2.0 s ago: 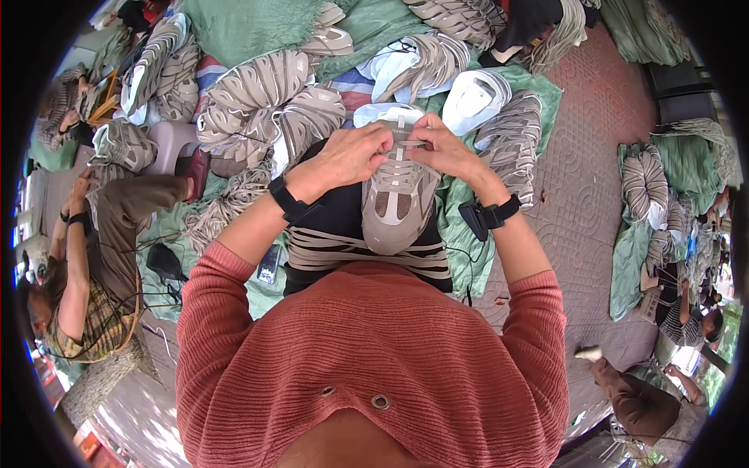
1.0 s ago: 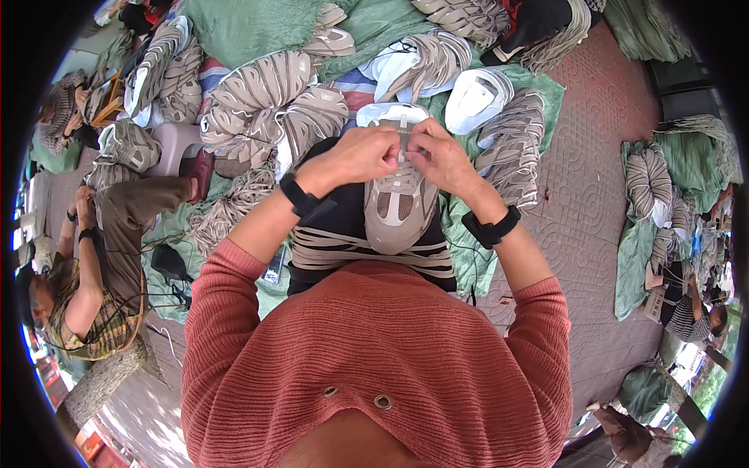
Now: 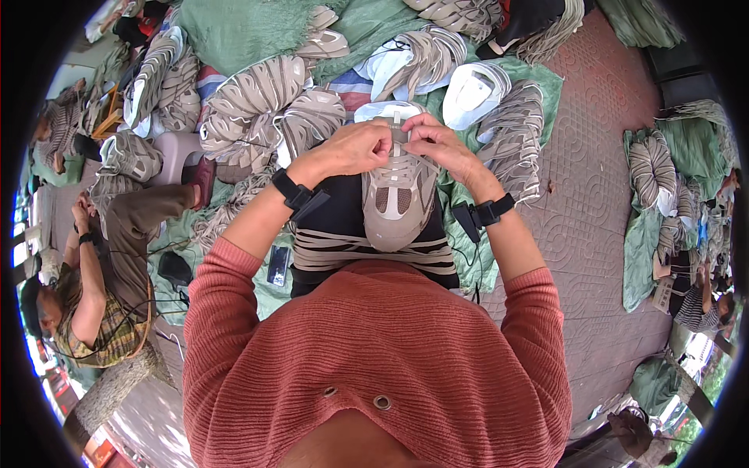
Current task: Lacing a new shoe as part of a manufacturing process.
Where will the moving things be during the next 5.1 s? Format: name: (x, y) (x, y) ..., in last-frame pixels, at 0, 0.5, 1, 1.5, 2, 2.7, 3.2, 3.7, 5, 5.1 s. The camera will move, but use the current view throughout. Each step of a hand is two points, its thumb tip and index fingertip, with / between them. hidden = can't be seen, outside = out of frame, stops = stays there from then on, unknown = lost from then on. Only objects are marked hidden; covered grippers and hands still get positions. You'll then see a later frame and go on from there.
left hand: (382, 154)/(378, 150) (389, 150)/(388, 144) (390, 156)/(387, 153) (378, 149)/(377, 140) (388, 151)/(384, 144) (385, 151)/(385, 149) (379, 140)/(377, 132) (391, 146)/(389, 141) stops
right hand: (407, 148)/(414, 153) (409, 143)/(417, 151) (412, 145)/(410, 147) (417, 123)/(417, 123) (417, 150)/(413, 138) (416, 145)/(416, 152) (424, 145)/(420, 152) (416, 147)/(409, 135) (436, 147)/(443, 150) (436, 149)/(442, 153)

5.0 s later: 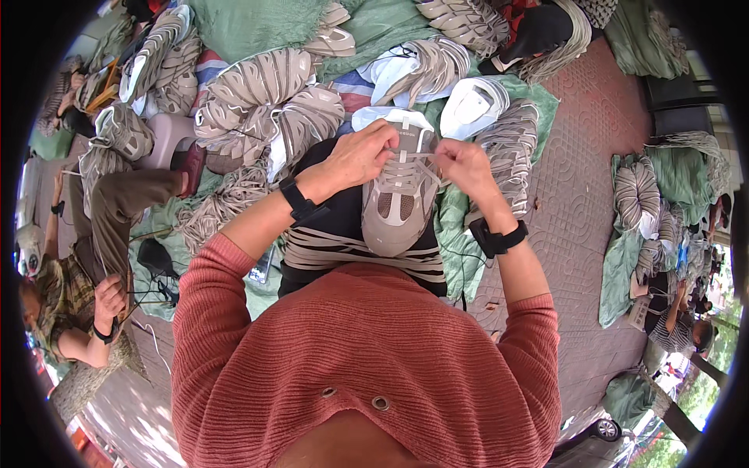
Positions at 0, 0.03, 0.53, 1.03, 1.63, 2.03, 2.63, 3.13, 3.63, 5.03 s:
taupe flat shoelace: (406, 172) (407, 171) (421, 177) (413, 174) (411, 182) (408, 172) (417, 180) (399, 180) (401, 185) (390, 187)
left hand: (388, 156)/(391, 144) (387, 155)/(391, 144) (415, 176)/(418, 167) (401, 161)/(416, 154) (420, 144)/(422, 164) (412, 129)/(403, 148) (407, 171)/(404, 163) (371, 321)/(371, 313) (291, 395)/(329, 409) (375, 151)/(383, 143)
right hand: (437, 158)/(443, 161) (437, 159)/(442, 163) (441, 156)/(439, 160) (439, 124)/(432, 126) (420, 124)/(418, 121) (415, 140)/(412, 135) (423, 151)/(420, 144) (419, 153)/(423, 152) (417, 152)/(418, 148) (403, 173)/(405, 158)

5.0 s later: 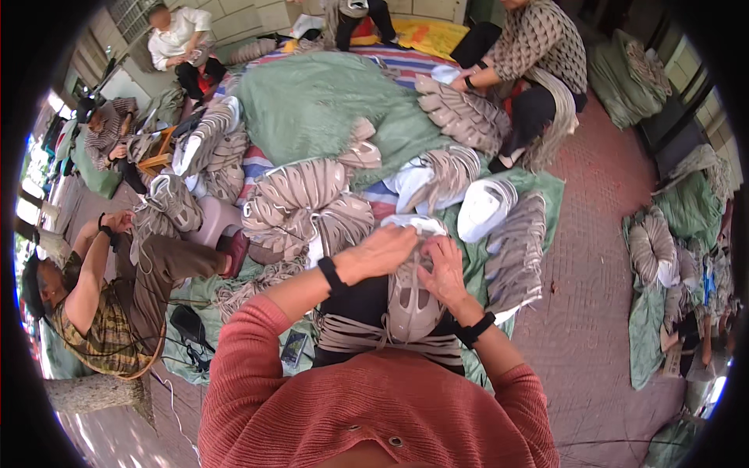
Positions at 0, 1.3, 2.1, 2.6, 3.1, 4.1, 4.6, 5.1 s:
taupe sneaker upper: (413, 287) (419, 280) (418, 283) (417, 286) (417, 285) (431, 281) stops
taupe flat shoelace: (410, 278) (418, 269) (417, 273) (416, 272) (412, 264) (427, 262) (421, 261) (418, 263)
left hand: (395, 247)/(403, 240) (398, 264)/(412, 247) (401, 249)/(408, 240) (404, 258)/(403, 259) (391, 245)/(379, 258) (228, 294)/(231, 288) (384, 240)/(384, 238) (396, 250)/(397, 245)
right hand: (421, 265)/(421, 252) (449, 364)/(432, 361) (438, 259)/(439, 253) (431, 261)/(428, 256) (429, 258)/(422, 244) (565, 317)/(566, 310) (429, 222)/(426, 224) (415, 241)/(412, 233)

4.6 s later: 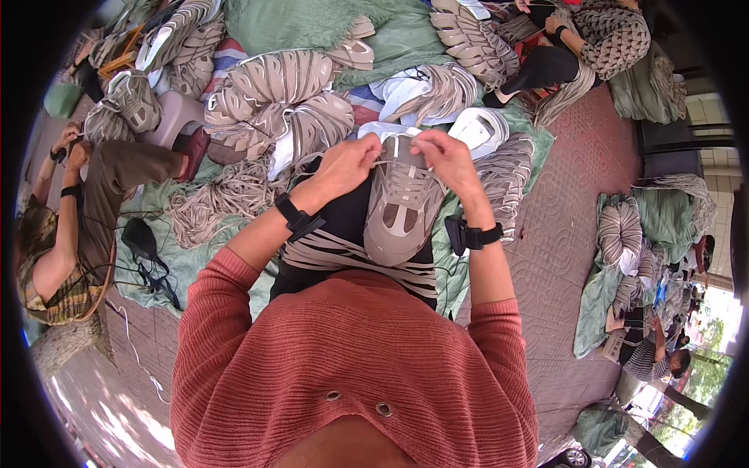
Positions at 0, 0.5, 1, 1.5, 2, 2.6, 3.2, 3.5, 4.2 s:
taupe sneaker upper: (404, 199) (401, 201) (392, 203) (392, 204) (391, 203) (389, 203) stops
left hand: (370, 152)/(371, 150) (381, 166)/(382, 160) (376, 167)/(374, 167) (385, 159)/(379, 162) (368, 175)/(366, 164) (397, 161)/(400, 152) (318, 87)/(320, 100) (350, 134)/(328, 141) (410, 173)/(419, 168)
right hand: (425, 143)/(421, 144) (402, 160)/(400, 151) (391, 166)/(390, 160) (394, 159)/(392, 159) (460, 139)/(451, 137) (589, 195)/(586, 188) (438, 166)/(436, 165) (427, 182)/(424, 190) (429, 181)/(430, 182)

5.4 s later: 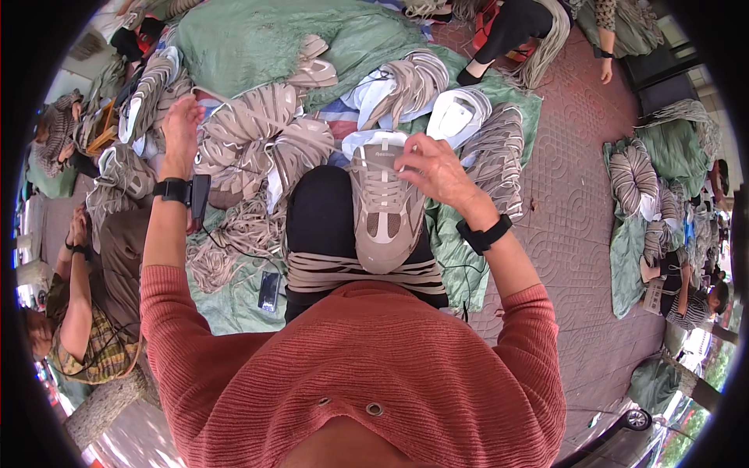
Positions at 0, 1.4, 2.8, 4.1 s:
left hand: (187, 100)/(190, 99) (179, 64)/(180, 67) (322, 153)/(323, 153) (362, 172)/(361, 168)
right hand: (406, 174)/(401, 164) (411, 173)/(414, 168) (567, 187)/(564, 185) (381, 166)/(376, 157)

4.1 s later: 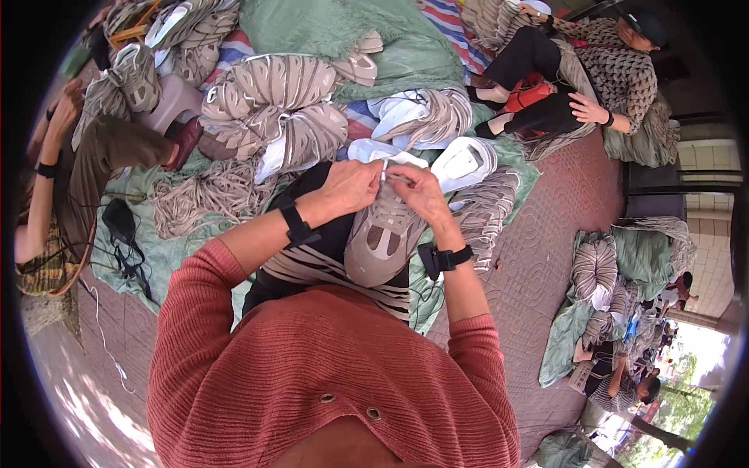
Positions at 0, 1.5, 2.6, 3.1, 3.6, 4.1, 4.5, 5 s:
left hand: (372, 180)/(373, 176) (377, 179)/(375, 177) (356, 113)/(356, 122) (387, 167)/(386, 163) (397, 195)/(405, 189) (402, 193)/(407, 188) (404, 193)/(405, 188) (373, 88)/(377, 80)
right hand: (391, 182)/(390, 172) (540, 198)/(540, 196) (426, 201)/(421, 210) (415, 198)/(415, 210) (413, 202)/(409, 210) (408, 202)/(414, 184) (409, 201)/(417, 186) (415, 199)/(416, 190)

